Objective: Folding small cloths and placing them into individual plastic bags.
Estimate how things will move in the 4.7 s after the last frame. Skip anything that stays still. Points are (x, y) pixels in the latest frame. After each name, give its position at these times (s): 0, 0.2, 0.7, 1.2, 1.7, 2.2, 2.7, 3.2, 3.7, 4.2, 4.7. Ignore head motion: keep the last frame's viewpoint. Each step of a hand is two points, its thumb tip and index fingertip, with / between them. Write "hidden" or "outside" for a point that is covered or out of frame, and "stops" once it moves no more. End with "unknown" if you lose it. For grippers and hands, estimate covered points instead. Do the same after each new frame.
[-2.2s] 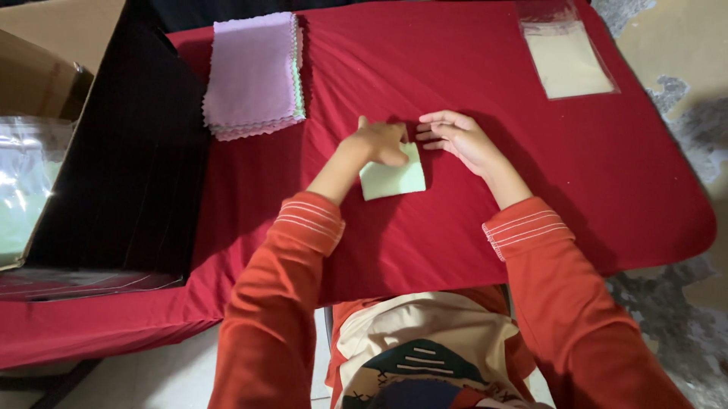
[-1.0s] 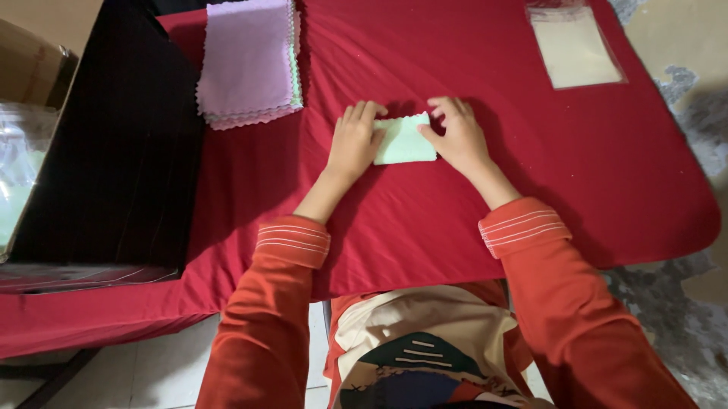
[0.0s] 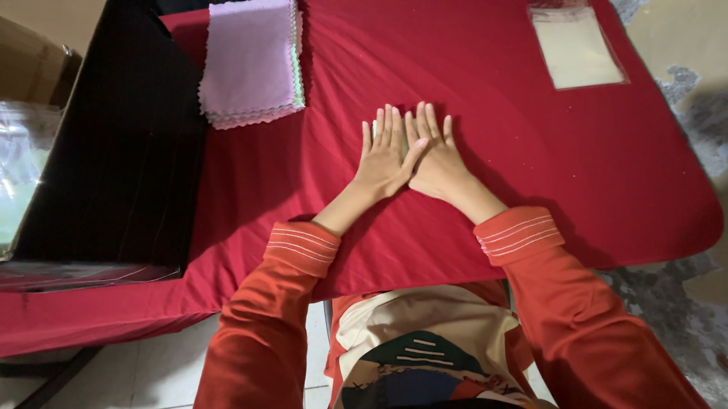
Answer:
clear plastic bag: hidden hidden hidden (576, 46) (576, 46) (418, 80) (404, 94) (402, 103) (399, 99) (388, 94) (383, 97)
left hand: (426, 142)/(398, 113) (427, 140)/(395, 114) (426, 143)/(394, 116) (426, 141)/(392, 113) (420, 135)/(390, 110) (420, 130)/(384, 92) (379, 100)/(385, 90) (352, 91)/(382, 75) (392, 110)/(399, 102) (375, 101)/(379, 97) (376, 99)/(388, 87)
right hand: (417, 172)/(409, 116) (416, 169)/(409, 117) (461, 92)/(461, 76) (561, 89)/(562, 86) (567, 83)/(571, 78) (464, 96)/(458, 101) (477, 88)/(442, 88) (431, 123)/(428, 120) (424, 131)/(427, 126) (427, 136)/(422, 125) (426, 133)/(415, 119)

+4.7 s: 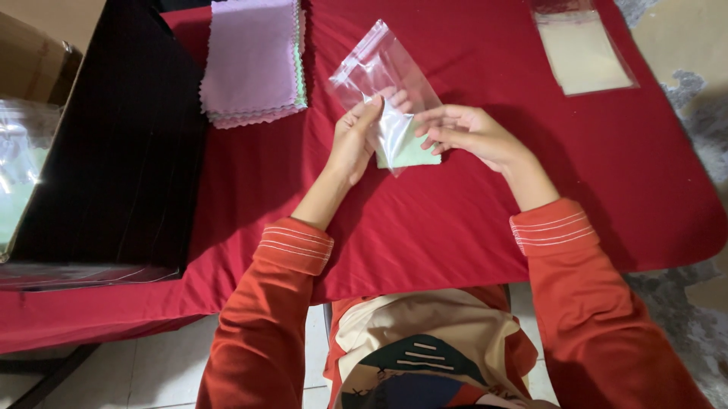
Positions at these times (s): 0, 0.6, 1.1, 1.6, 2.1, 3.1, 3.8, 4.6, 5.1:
light green folded cloth: (408, 142) (408, 142) (408, 142) (408, 142) (406, 140) (459, 63) (415, 75) (431, 107) (432, 111)
clear plastic bag: (387, 97) (426, 104) (436, 111) (414, 127) (405, 147) (412, 162) stops
left hand: (379, 99)/(391, 87) (415, 127)/(427, 120) (417, 139)/(421, 140) (409, 120)/(421, 111) (400, 139)/(405, 141) (407, 152)/(422, 149) (412, 156)/(422, 150) (417, 161)/(424, 142) (405, 146)/(425, 146)
right hand: (430, 134)/(418, 119) (456, 99)/(454, 96) (461, 95)/(455, 91) (440, 104)/(431, 105) (411, 137)/(405, 116) (461, 71)/(484, 25) (421, 82)/(438, 35) (434, 111)/(427, 56) (439, 110)/(426, 67)

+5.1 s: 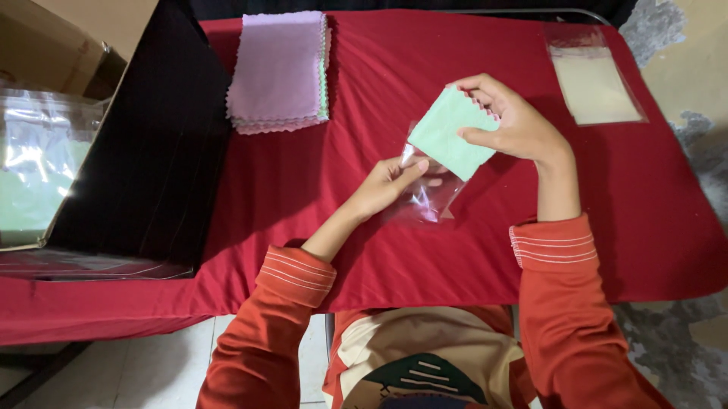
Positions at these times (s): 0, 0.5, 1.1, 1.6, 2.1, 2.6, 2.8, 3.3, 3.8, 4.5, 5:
light green folded cloth: (454, 133) (457, 144) (451, 152) (454, 160) (452, 162) (452, 144) (448, 146) (441, 155) (432, 153) (426, 162) (426, 170)
clear plastic bag: (428, 176) (426, 183) (423, 186) (424, 187) (422, 191) (430, 187) (431, 187) (430, 192) (428, 186) (424, 177) (422, 176)
left hand: (425, 164)/(443, 166) (429, 168)/(436, 171) (428, 156)/(439, 148) (428, 163)/(439, 162) (431, 170)/(436, 173) (425, 165)/(440, 151) (425, 163)/(437, 162) (421, 167)/(437, 155) (422, 167)/(437, 164) (428, 163)/(432, 158) (430, 163)/(429, 162)
right hand: (460, 133)/(450, 92) (434, 141)/(452, 113) (436, 146)/(426, 130) (441, 152)/(426, 150) (433, 157)/(421, 135) (452, 136)/(444, 101) (445, 137)/(436, 111) (434, 147)/(425, 121) (433, 136)/(424, 122) (423, 150)/(418, 112) (433, 160)/(422, 139)

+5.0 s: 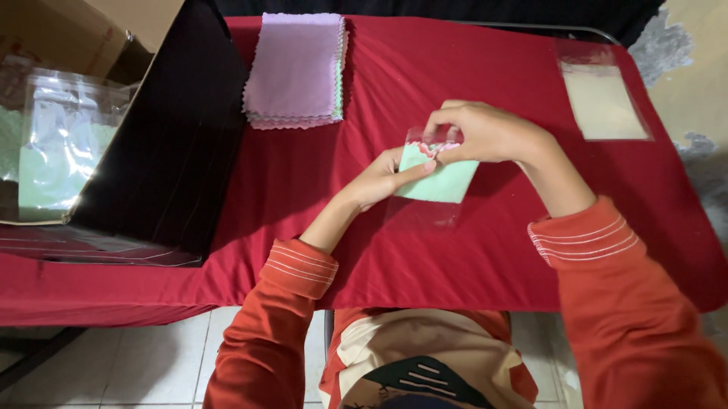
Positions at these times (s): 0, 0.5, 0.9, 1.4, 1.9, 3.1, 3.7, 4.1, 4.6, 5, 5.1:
light green folded cloth: (437, 173) (434, 190) (430, 184) (423, 181) (416, 185) (382, 118) (386, 122) (388, 122) (392, 125) stops
clear plastic bag: (432, 178) (434, 185) (430, 177) (421, 177) (413, 182) (384, 119) (393, 127) stops
left hand: (441, 166)/(440, 165) (440, 169)/(449, 156) (431, 154)/(445, 137) (421, 146)/(415, 128) (416, 141)/(412, 135) (363, 111)/(380, 102) (366, 108)/(383, 106) (367, 111)/(386, 110) (368, 112)/(392, 108) (376, 117)/(398, 115) (377, 118)/(400, 116)
right hand: (444, 164)/(434, 142) (441, 178)/(428, 145) (435, 178)/(426, 133) (440, 166)/(421, 125) (432, 175)/(413, 130) (417, 140)/(427, 128) (422, 167)/(410, 140) (404, 193)/(401, 141) (389, 199)/(396, 138) (381, 198)/(391, 140) (380, 200)/(384, 140)

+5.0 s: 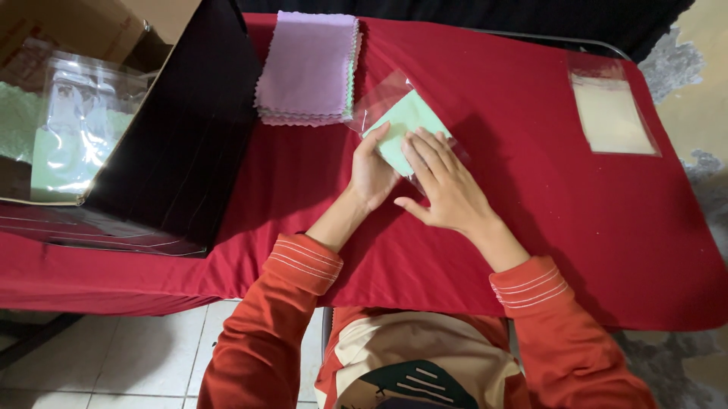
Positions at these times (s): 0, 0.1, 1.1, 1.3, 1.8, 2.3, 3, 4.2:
light green folded cloth: (407, 132) (408, 132) (410, 126) (409, 128) (409, 125) (404, 122) (429, 130) (423, 160)
clear plastic bag: (408, 132) (409, 131) (416, 137) (419, 141) (417, 139) (413, 136) (436, 147) (424, 145)
left hand: (389, 119)/(410, 118) (389, 121)/(413, 120) (419, 137)/(423, 125) (423, 139)/(429, 128) (421, 136)/(429, 129) (402, 123)/(419, 122) (428, 149)/(416, 126) (393, 153)/(388, 141)
right hand: (390, 200)/(403, 143) (388, 202)/(397, 143) (384, 216)/(398, 140) (383, 215)/(401, 136) (389, 206)/(404, 145) (397, 193)/(400, 144) (463, 134)/(469, 123) (442, 156)/(437, 129)

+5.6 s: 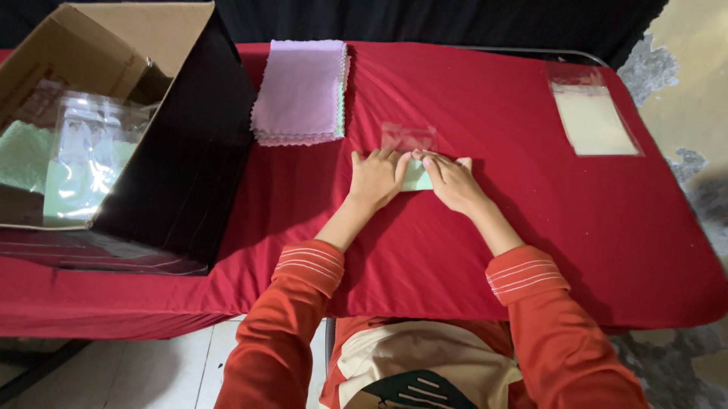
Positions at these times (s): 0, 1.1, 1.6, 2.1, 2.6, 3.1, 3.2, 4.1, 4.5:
light green folded cloth: (412, 172) (413, 175) (415, 172) (462, 143) (423, 173) stops
clear plastic bag: (411, 158) (412, 162) (414, 160) (460, 125) (422, 160) stops
left hand: (412, 158)/(402, 160) (381, 138)/(393, 149) (387, 157)/(384, 152) (396, 155)/(403, 157) (389, 154)/(377, 134) (427, 183)/(414, 153) (428, 183)/(414, 154) (412, 172)/(413, 160) (406, 165)/(404, 158)
right hand: (425, 161)/(415, 155) (472, 135)/(454, 131) (437, 173)/(452, 147) (459, 153)/(468, 122) (410, 180)/(404, 163) (430, 183)/(421, 153) (430, 184)/(422, 154) (425, 171)/(419, 163) (442, 150)/(434, 158)

